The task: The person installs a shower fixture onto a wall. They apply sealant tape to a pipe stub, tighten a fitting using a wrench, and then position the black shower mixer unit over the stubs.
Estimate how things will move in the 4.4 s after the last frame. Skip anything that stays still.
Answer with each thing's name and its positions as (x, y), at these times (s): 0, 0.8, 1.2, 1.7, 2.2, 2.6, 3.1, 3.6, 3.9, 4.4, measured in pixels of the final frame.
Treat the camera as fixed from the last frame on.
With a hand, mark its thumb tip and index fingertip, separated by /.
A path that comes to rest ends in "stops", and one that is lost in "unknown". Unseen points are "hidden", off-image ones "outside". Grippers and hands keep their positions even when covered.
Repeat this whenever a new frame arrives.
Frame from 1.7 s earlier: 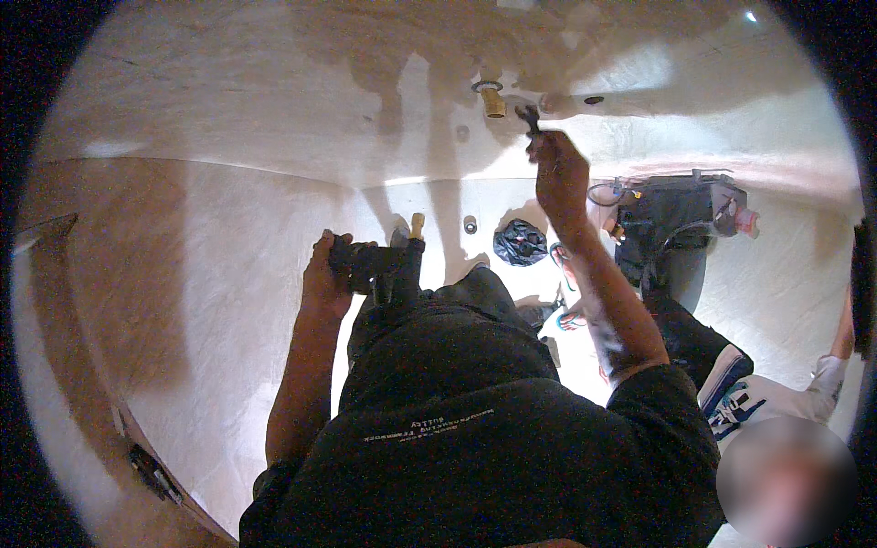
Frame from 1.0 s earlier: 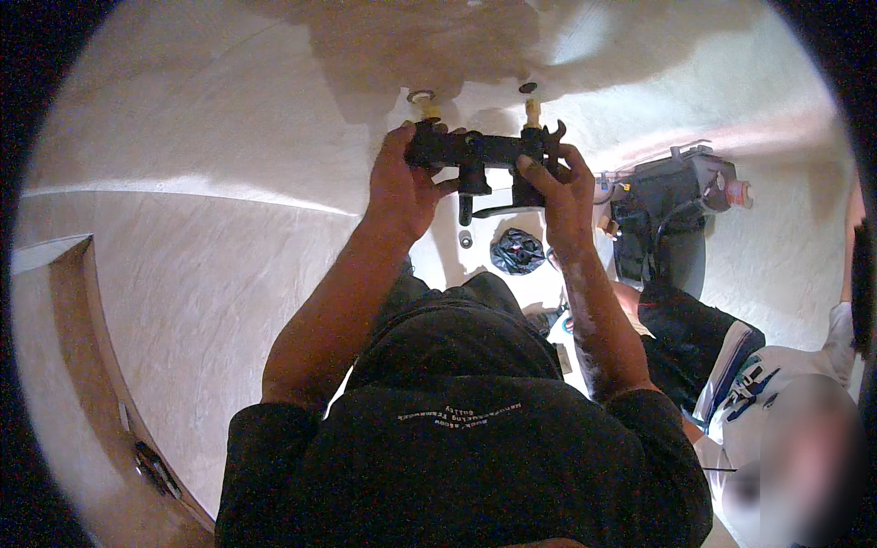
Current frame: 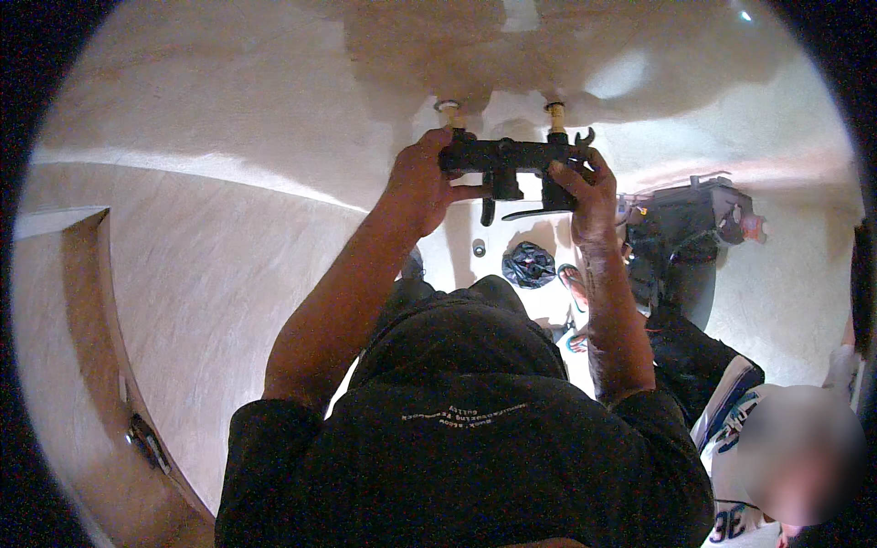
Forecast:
black shower mixer: (508, 158) (378, 255) (361, 292) (351, 297) (344, 306) (343, 302) (463, 217) (508, 162) (506, 159) (503, 156)
small open-end wrench: (582, 148) (489, 118) (480, 126) (481, 128) (475, 133) (445, 141) (507, 140) (580, 145) (573, 138) (585, 136)
left hand: (445, 130)/(468, 136) (330, 235)/(342, 240) (313, 276)/(326, 281) (307, 280)/(317, 283) (303, 289)/(314, 294) (299, 283)/(310, 288) (408, 176)/(427, 188) (436, 137)/(464, 135) stops
right hand: (556, 165)/(563, 153) (514, 130)/(505, 118) (502, 136)/(489, 120) (485, 137)/(479, 128) (472, 146)/(468, 132) (436, 151)/(428, 148) (501, 217)/(514, 214) (561, 152)/(556, 151) (553, 149)/(550, 147) (555, 140)/(546, 144)

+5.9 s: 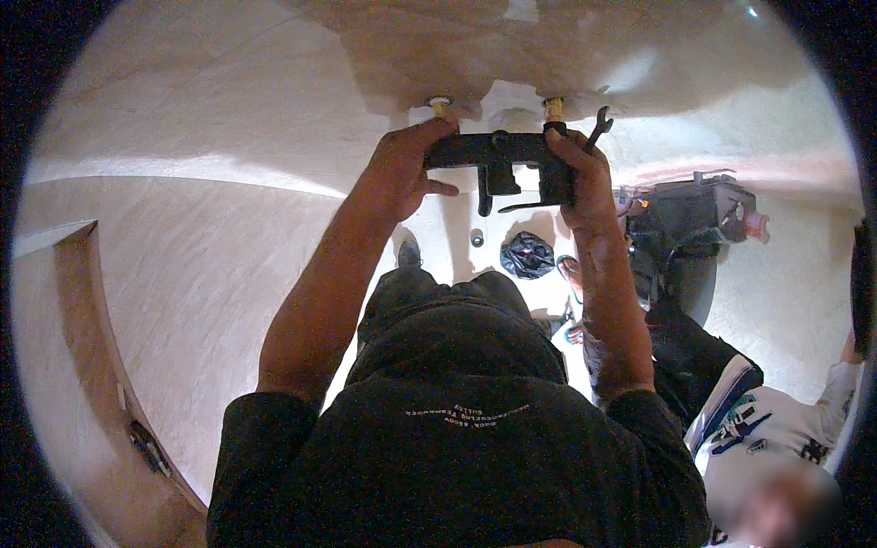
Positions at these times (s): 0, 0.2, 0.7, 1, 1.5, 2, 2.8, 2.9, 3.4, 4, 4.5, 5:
small open-end wrench: (595, 133) (595, 131) (597, 136) (596, 133) (596, 131) (594, 131) (598, 143) (601, 144) (598, 142) (575, 209) (481, 132) (456, 133)
left hand: (445, 122)/(454, 129) (451, 119)/(458, 131) (434, 124)/(453, 131) (429, 123)/(446, 126) (447, 125)/(457, 128) (446, 120)/(452, 127) (452, 121)/(460, 135) (454, 127)/(459, 137) (461, 131)/(462, 138) (466, 130)/(471, 140) (456, 133)/(467, 146) (451, 132)/(466, 142)
right hand: (554, 134)/(546, 135) (553, 131)/(544, 134) (554, 133)/(545, 133) (550, 134)/(542, 133) (553, 132)/(544, 132) (553, 131)/(544, 135) (549, 142)/(544, 138) (550, 143)/(545, 138) (553, 147)/(547, 142) (580, 193)/(568, 188) (521, 147)/(499, 131) (512, 134)/(494, 123)

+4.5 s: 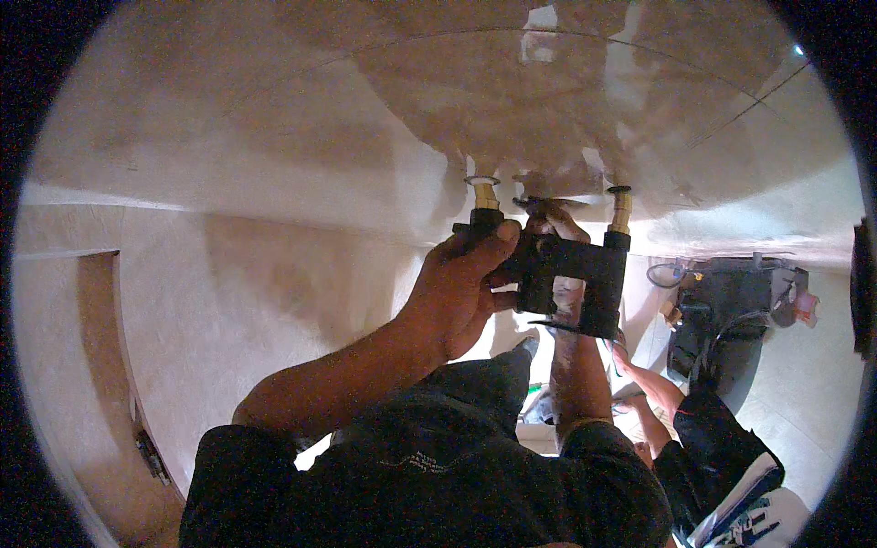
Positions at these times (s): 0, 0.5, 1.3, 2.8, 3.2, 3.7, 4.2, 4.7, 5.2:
black shower mixer: (545, 258) (541, 258) (550, 255) (561, 247) (568, 249) (561, 236) (552, 226) (549, 223) (557, 226)
small open-end wrench: (534, 208) (507, 207) (490, 188) hidden hidden (560, 353) (604, 334) (592, 314) (625, 270)
left hand: (502, 223)/(515, 233) (495, 225)/(513, 230) (486, 223)/(523, 226) (508, 215)/(529, 220) (523, 224)/(536, 223) (517, 209)/(526, 209) (504, 203)/(521, 207) (504, 204)/(520, 205) (506, 200)/(527, 204)
right hand: (578, 231)/(555, 207) (569, 216)/(551, 198) (472, 228)/(478, 214) (433, 265)/(442, 260) (504, 268)/(511, 268) (586, 330)/(577, 328) (608, 311)/(602, 292) (586, 315)/(596, 285) (607, 270)/(615, 246)

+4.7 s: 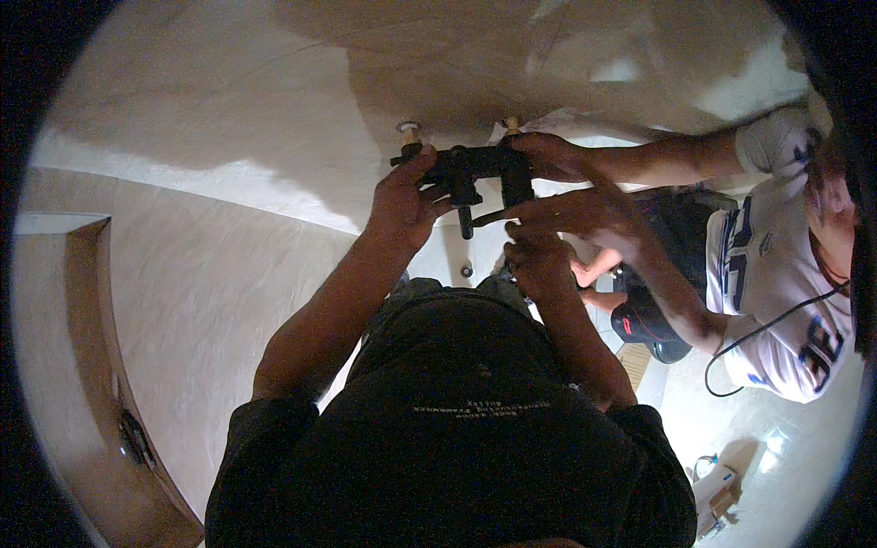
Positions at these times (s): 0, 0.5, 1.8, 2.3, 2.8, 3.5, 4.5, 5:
small open-end wrench: (517, 238) (535, 192) stops
left hand: (426, 150)/(440, 153) (429, 149)/(446, 153) (426, 144)/(438, 154) (413, 146)/(431, 153) (404, 146)/(425, 151) (413, 145)/(430, 151) (431, 148)/(441, 160) (433, 149)/(436, 162)
right hand: (511, 239)/(515, 214) (518, 191)/(524, 178) (523, 194)/(519, 196) (525, 194)/(517, 195) (525, 196)/(518, 191) (526, 193)/(521, 190) (524, 194)/(517, 195) (524, 195)/(518, 199)

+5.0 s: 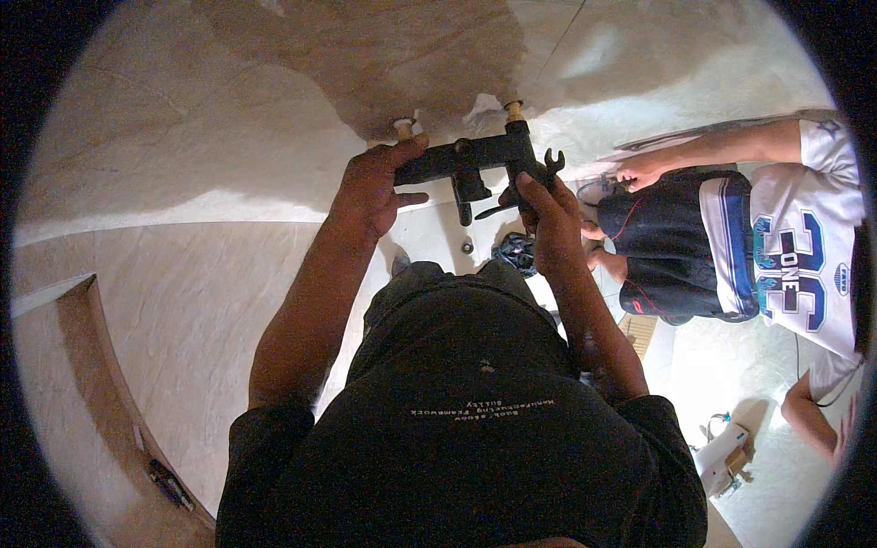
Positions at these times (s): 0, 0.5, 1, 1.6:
left hand: (411, 134)/(419, 146) (391, 132)/(413, 143) (404, 140)/(419, 144) (410, 133)/(424, 148)

